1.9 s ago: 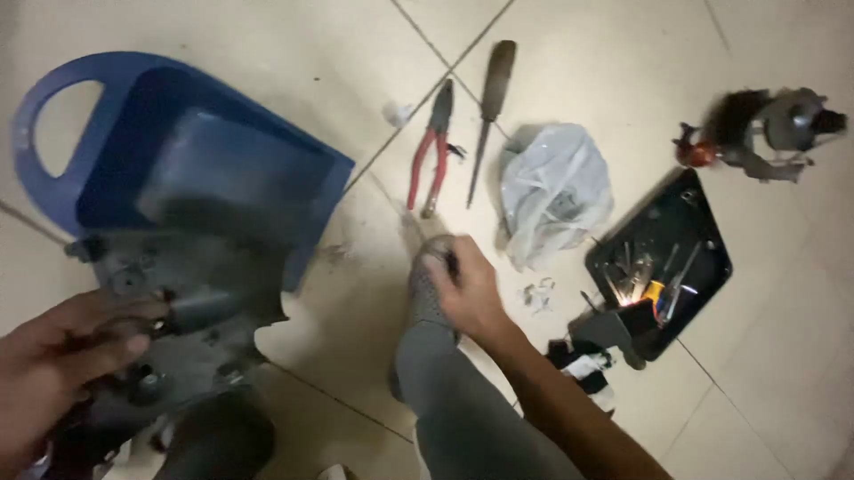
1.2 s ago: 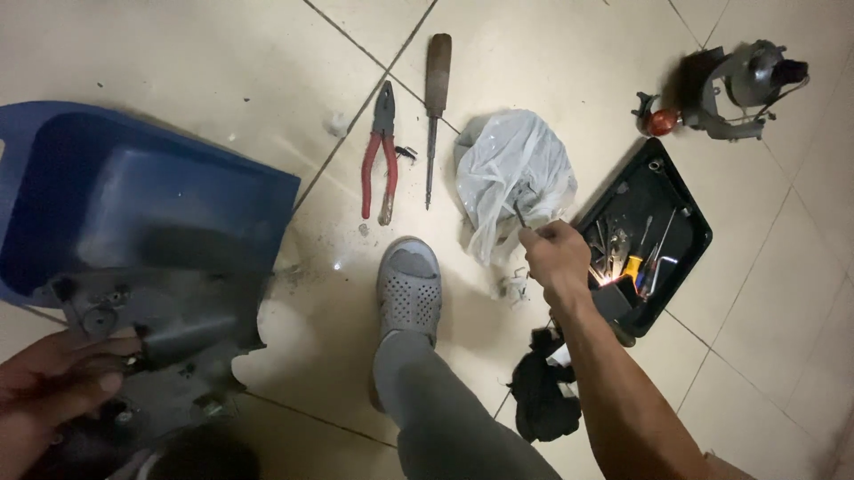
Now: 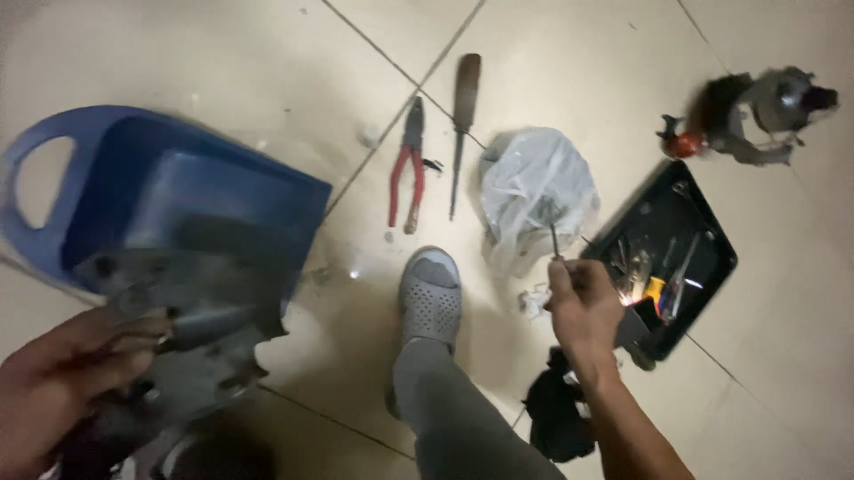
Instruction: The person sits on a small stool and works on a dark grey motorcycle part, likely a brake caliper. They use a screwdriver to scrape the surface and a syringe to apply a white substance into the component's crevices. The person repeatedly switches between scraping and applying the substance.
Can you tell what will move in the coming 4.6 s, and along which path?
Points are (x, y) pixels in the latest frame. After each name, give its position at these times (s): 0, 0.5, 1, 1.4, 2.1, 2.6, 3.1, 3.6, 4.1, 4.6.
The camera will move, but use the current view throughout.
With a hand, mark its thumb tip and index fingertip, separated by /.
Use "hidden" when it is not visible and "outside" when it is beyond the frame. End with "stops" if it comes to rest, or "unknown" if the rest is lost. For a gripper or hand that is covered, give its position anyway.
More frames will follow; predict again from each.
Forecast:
dark grey plastic motorcycle part: (187, 340) (194, 323) (191, 324) (158, 355) (160, 360) (159, 357) (152, 355) stops
small screwdriver with dark red handle: (556, 253) (401, 280) (250, 273) (203, 278) (185, 282) (177, 276) (175, 272) (171, 277) (172, 270) (176, 270)
left hand: (150, 359)/(168, 320) (149, 333)/(178, 296) (156, 324)/(171, 303) (123, 349)/(136, 301) (121, 355)/(133, 305) (122, 353)/(132, 299) (117, 356)/(126, 310) (117, 352)/(122, 312) (118, 351)/(127, 302) (121, 356)/(130, 312)
right hand: (556, 263)/(558, 268) (414, 303)/(416, 298) (260, 300)/(276, 279) (221, 297)/(233, 279) (210, 306)/(214, 287) (208, 291)/(204, 281) (206, 275)/(191, 269) (194, 289)/(189, 283) (209, 275)/(203, 276) (197, 273)/(198, 267)

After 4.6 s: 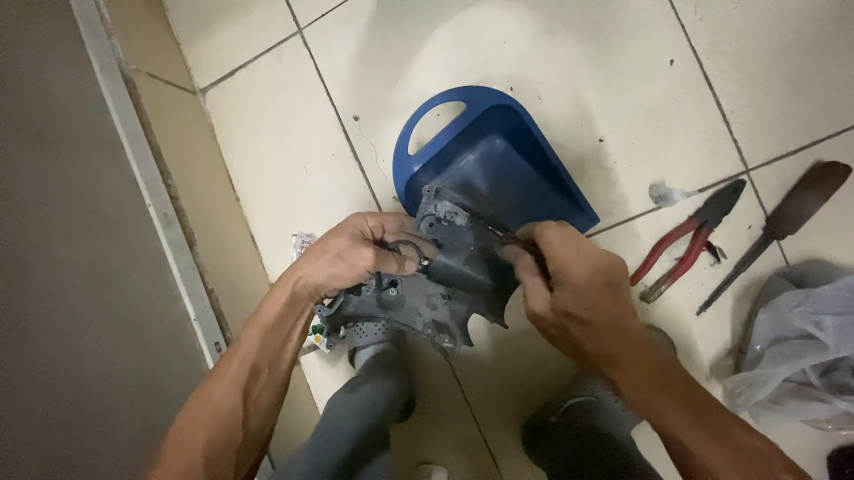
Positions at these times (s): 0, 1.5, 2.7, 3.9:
left hand: (416, 268)/(432, 241) (418, 265)/(430, 235) (423, 268)/(445, 255) (422, 269)/(444, 259)

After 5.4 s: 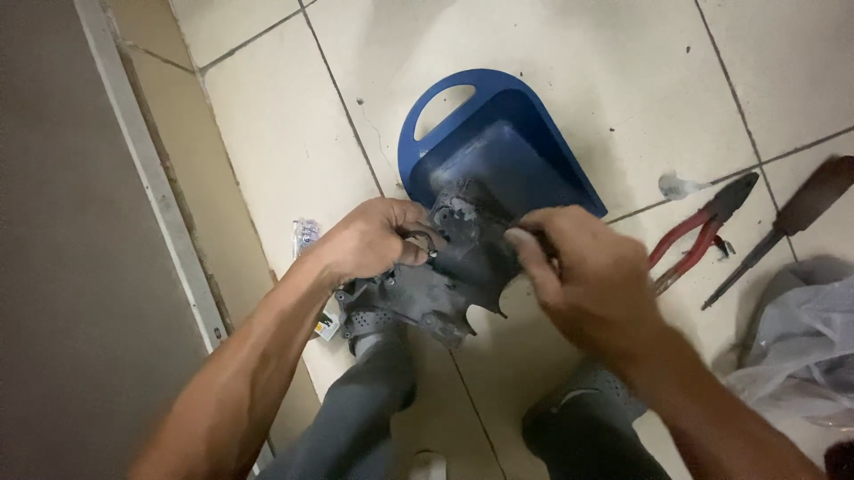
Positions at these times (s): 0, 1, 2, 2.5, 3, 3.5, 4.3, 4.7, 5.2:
small screwdriver with dark red handle: (510, 225) (485, 241) (472, 234) (473, 234) (480, 231) (481, 236) (526, 234) (515, 229) (519, 225)
left hand: (426, 253)/(449, 243) (434, 255)/(443, 235) (428, 249)/(435, 229) (425, 250)/(434, 226) (428, 254)/(439, 235) (427, 247)/(433, 232) (429, 247)/(438, 229) (429, 248)/(436, 238) (430, 248)/(437, 239)
right hand: (513, 243)/(520, 225) (491, 266)/(491, 240) (466, 271)/(465, 252) (488, 274)/(482, 246) (497, 259)/(489, 232) (495, 265)/(490, 238) (539, 252)/(537, 239) (527, 243)/(525, 227) (540, 229)/(527, 227)

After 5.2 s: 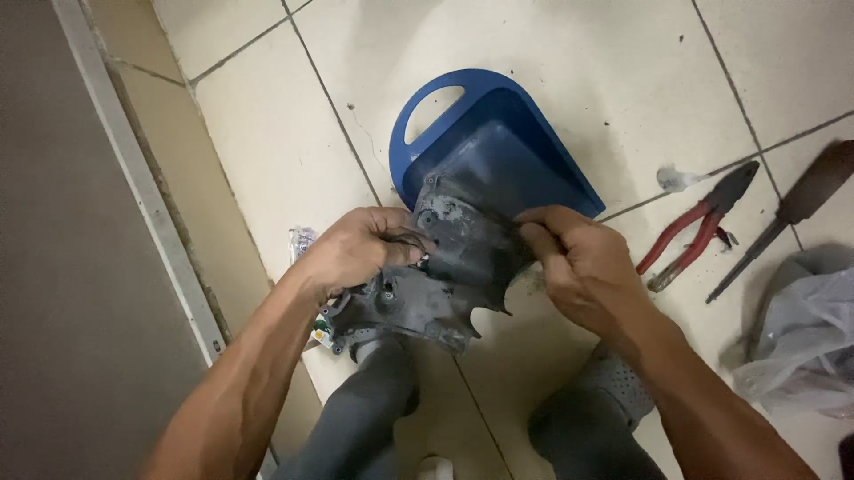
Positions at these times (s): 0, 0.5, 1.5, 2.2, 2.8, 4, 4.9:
dark grey plastic motorcycle part: (431, 271) (432, 272) (427, 274) (428, 273) (430, 271) (428, 262) (416, 254)
small screwdriver with dark red handle: (511, 224) (509, 221) (497, 215) (505, 216) (529, 229) (587, 238) outside
left hand: (422, 251)/(429, 241) (422, 252)/(432, 239) (420, 257)/(427, 246) (422, 253)/(428, 244) (423, 249)/(431, 236) (422, 237)/(422, 236) (414, 226)/(411, 219)
right hand: (532, 228)/(520, 225) (526, 226)/(514, 222) (515, 224)/(505, 208) (522, 226)/(515, 211) (546, 239)/(535, 227) (563, 247)/(571, 243) (661, 187)/(678, 184)

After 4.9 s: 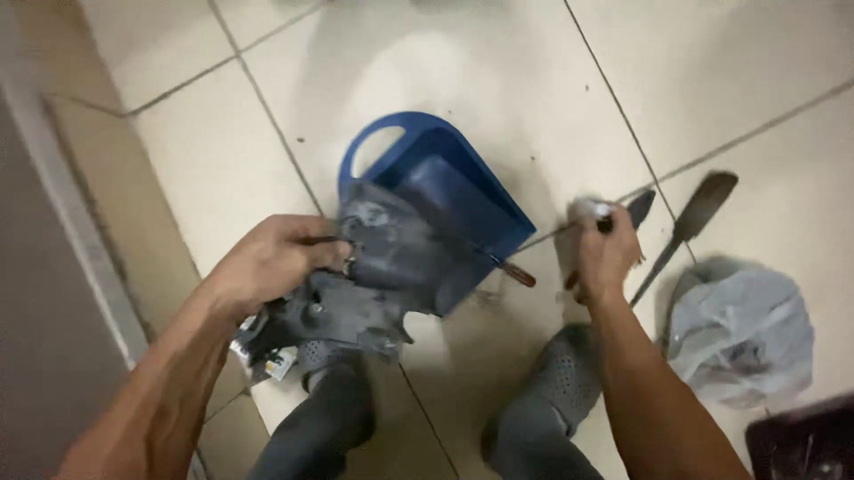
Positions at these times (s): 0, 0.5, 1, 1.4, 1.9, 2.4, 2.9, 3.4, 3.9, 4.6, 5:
dark grey plastic motorcycle part: (363, 277) (412, 307) (479, 381) (455, 469) (419, 436) (415, 452) (428, 443) (419, 455) (420, 456) (428, 438) (419, 451)
small white glue bottle with nozzle: (592, 211) (721, 291) outside outside (587, 450) (535, 439) (525, 461) (527, 463) (522, 465) (513, 459) (506, 474)
left hand: (359, 251)/(358, 245) (380, 265)/(378, 240) (429, 289)/(433, 294) (392, 392)/(412, 386) (364, 360)/(372, 353) (348, 366)/(356, 366) (371, 360)/(363, 363) (359, 374)/(360, 371) (356, 370)/(356, 370) (372, 352)/(368, 357) (369, 372)/(363, 372)
right hand: (578, 212)/(592, 209) (679, 295)/(689, 264) outside/(707, 437) outside (630, 434)/(617, 415) (596, 430)/(563, 409) (593, 440)/(567, 430) (607, 448)/(593, 443) (599, 444)/(589, 444) (585, 431)/(573, 438) (570, 441)/(561, 443)

